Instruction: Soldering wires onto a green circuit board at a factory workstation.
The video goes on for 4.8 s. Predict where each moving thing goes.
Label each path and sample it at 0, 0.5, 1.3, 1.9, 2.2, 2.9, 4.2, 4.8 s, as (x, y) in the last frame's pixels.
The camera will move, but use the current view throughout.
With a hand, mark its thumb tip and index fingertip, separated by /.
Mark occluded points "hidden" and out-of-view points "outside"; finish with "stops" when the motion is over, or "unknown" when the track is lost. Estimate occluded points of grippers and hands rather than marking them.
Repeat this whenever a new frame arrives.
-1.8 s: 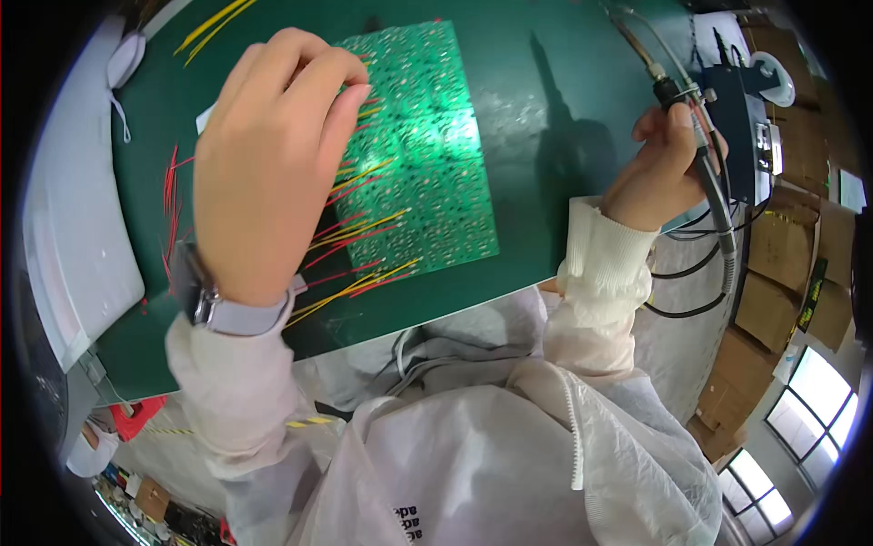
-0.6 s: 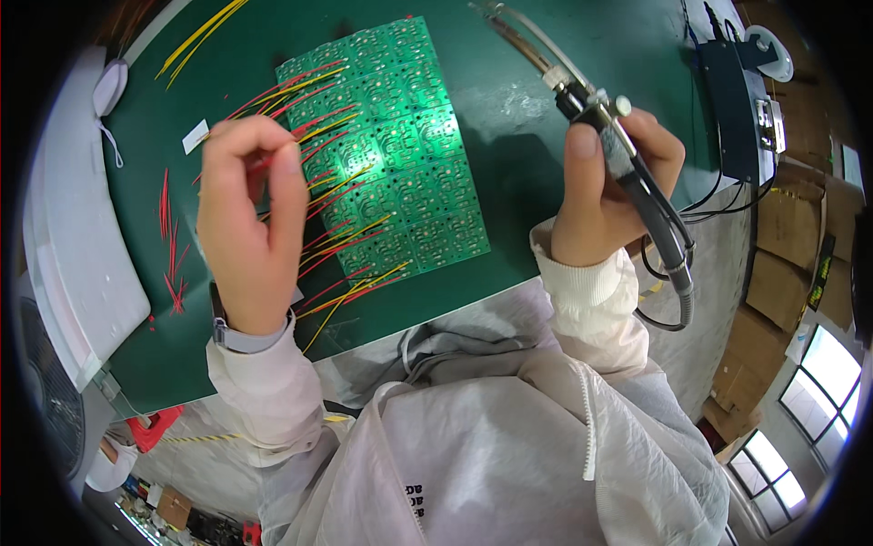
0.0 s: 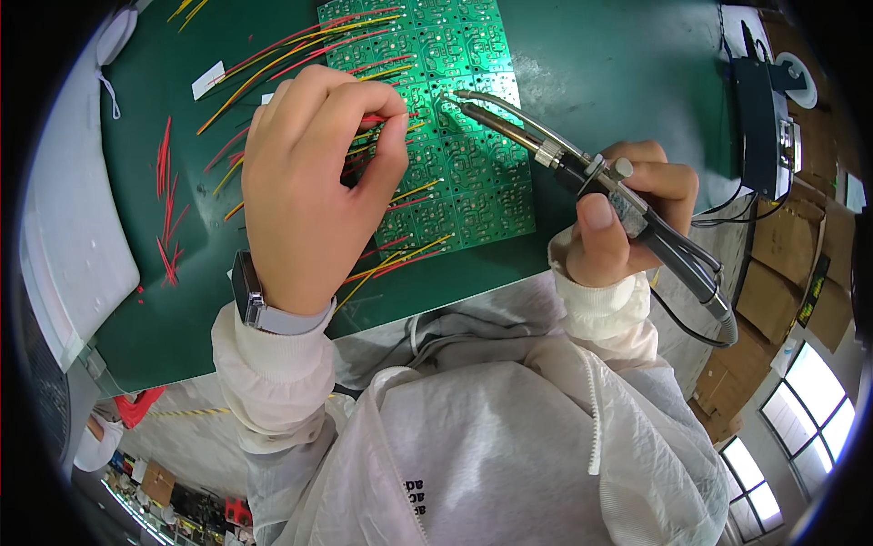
soldering iron with solder feed tube: (610, 194) (607, 186) (613, 176) (669, 193) (684, 184) (682, 146) (637, 191) (637, 188)
short red wire: (375, 121) (383, 118) (388, 117) (393, 116) (395, 112) (364, 110) hidden hidden
short red wire: hidden hidden hidden hidden hidden (239, 112) (405, 126) (407, 127)
left hand: (382, 124)/(385, 110) (384, 119)/(388, 106) (387, 115)/(397, 99) (394, 115)/(402, 102) (401, 112)/(405, 98) (245, 116)/(246, 98) (431, 123)/(432, 111) (431, 121)/(435, 110)
right hand: (572, 197)/(627, 161) (564, 196)/(621, 162) (573, 192)/(623, 159) (677, 214)/(695, 185) (689, 203)/(704, 174) (674, 145)/(688, 133) (600, 192)/(643, 163) (604, 190)/(635, 164)

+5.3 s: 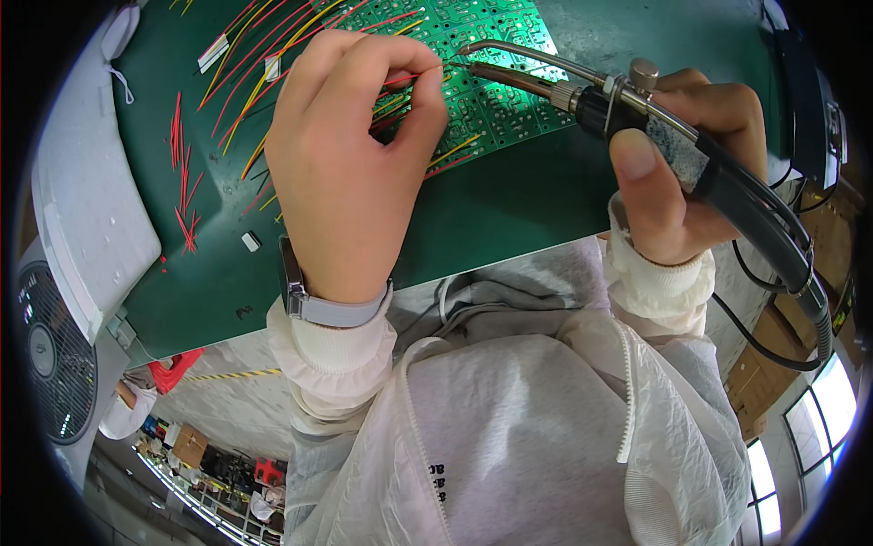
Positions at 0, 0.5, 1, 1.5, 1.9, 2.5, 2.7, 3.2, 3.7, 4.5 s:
soldering iron with solder feed tube: (655, 134) (700, 151) (780, 126) (772, 121) (767, 116) (749, 116) (737, 111) (689, 167) (676, 174) (666, 174)
short red wire: hidden hidden hidden hidden outside (403, 75) (412, 121) stops
left hand: (423, 76)/(419, 63) (423, 74)/(423, 62) (418, 69)/(416, 55) outside outside (407, 77)/(400, 72) (418, 118)/(418, 110) (434, 121)/(434, 107) stops
right hand: (627, 142)/(674, 105) (695, 166)/(713, 130) (779, 122)/(789, 125) (760, 103)/(780, 118) (758, 95)/(771, 105) (741, 100)/(755, 103) (726, 106)/(741, 100) (678, 175)/(697, 148) (661, 184)/(685, 153) (645, 182)/(677, 147)

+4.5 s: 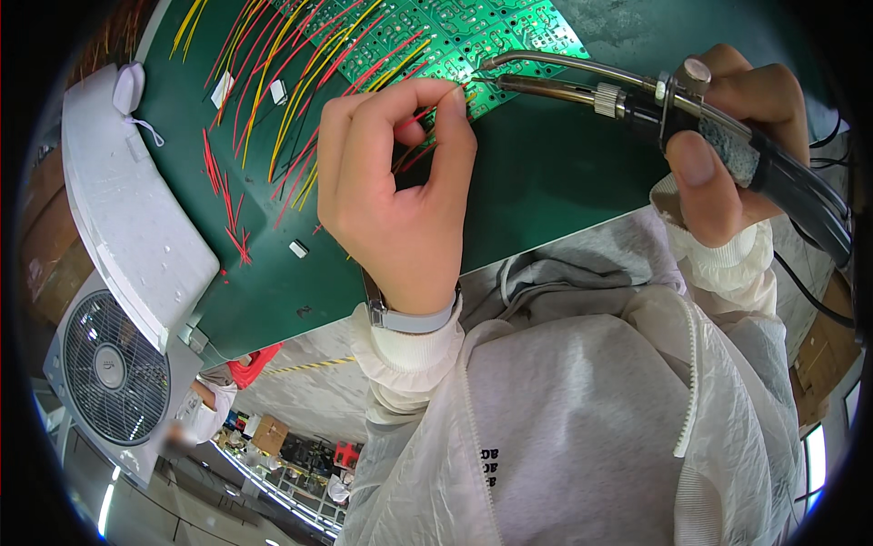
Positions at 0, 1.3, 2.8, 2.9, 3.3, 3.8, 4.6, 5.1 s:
soldering iron with solder feed tube: (705, 131) (742, 74) outside outside outside outside outside hidden
left hand: (449, 107)/(439, 99) (455, 108)/(447, 96) outside outside outside outside outside outside
right hand: (680, 143)/(713, 97) (734, 100)/(753, 57) outside unknown

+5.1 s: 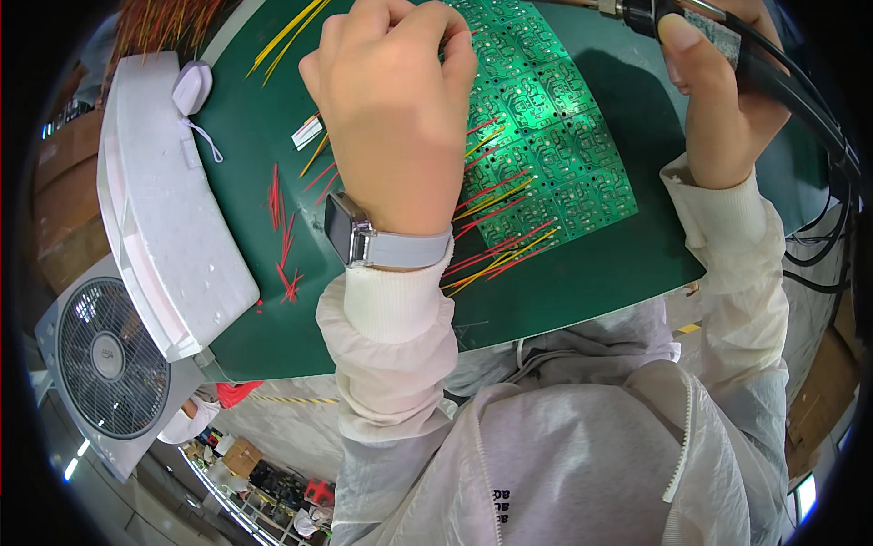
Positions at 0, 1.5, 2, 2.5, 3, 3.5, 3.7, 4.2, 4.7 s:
soldering iron with solder feed tube: (696, 27) (681, 43) (677, 48) (681, 81) (687, 103) (685, 111) stops
short red wire: hidden hidden (285, 210) (292, 177) (452, 91) stops
left hand: (480, 44)/(470, 33) (270, 217)/(261, 217) (284, 216)/(277, 214) (297, 177)/(290, 165) (473, 84)/(467, 75) (475, 85)/(468, 78) (480, 90)/(475, 86) (474, 84)/(465, 74) unknown
right hand: (667, 28)/(696, 26) (653, 53)/(683, 23) (647, 60)/(687, 36) (652, 83)/(685, 48) (659, 107)/(694, 75) (658, 114)/(691, 81) (658, 113)/(691, 82) (655, 113)/(687, 82) (655, 110)/(684, 78)

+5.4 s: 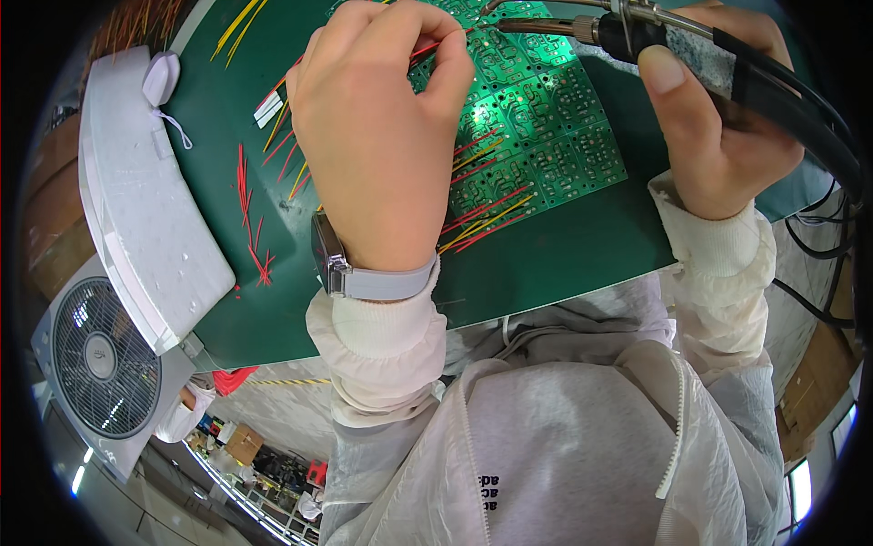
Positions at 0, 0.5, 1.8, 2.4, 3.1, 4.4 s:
soldering iron with solder feed tube: (682, 52) (726, 69) (718, 82) (728, 133) (717, 134) (706, 145)
short red wire: (426, 51) (431, 48) (377, 54) stops
short red wire: hidden hidden (240, 143) (466, 104) (454, 109) (455, 111)
left hand: (453, 34)/(441, 26) (469, 29)/(461, 21) (235, 152)/(231, 138) (471, 100)/(473, 92) (475, 107)/(475, 102) (479, 98)/(476, 92)
right hand: (623, 51)/(682, 35) (690, 72)/(721, 37) (683, 79)/(719, 52) (700, 142)/(733, 103) (686, 141)/(720, 103) (670, 162)/(711, 108)

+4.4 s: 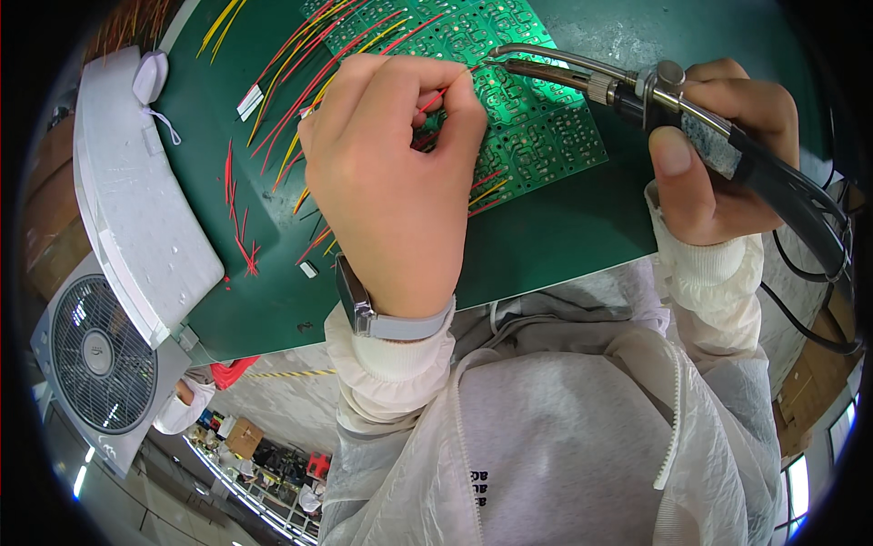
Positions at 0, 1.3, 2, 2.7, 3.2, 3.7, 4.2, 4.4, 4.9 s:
soldering iron with solder feed tube: (689, 123) (720, 106) (713, 107) (730, 125) (723, 182) (718, 181) (715, 180) (711, 180) (706, 188)
short red wire: (431, 97) (384, 87) stops
short red wire: hidden (231, 161) (225, 162) (452, 137) (467, 145) stops
left hand: (453, 83)/(448, 76) (228, 165)/(221, 166) (222, 158)/(225, 152) (465, 137)/(467, 122) (479, 145)/(480, 128) (482, 136)/(481, 129) unknown
right hand: (648, 140)/(694, 85) (686, 110)/(723, 75) (679, 112)/(720, 76) (704, 130)/(738, 87) (708, 194)/(738, 151) (701, 191)/(733, 143) (696, 188)/(727, 146) (689, 192)/(726, 147) (677, 204)/(721, 148)

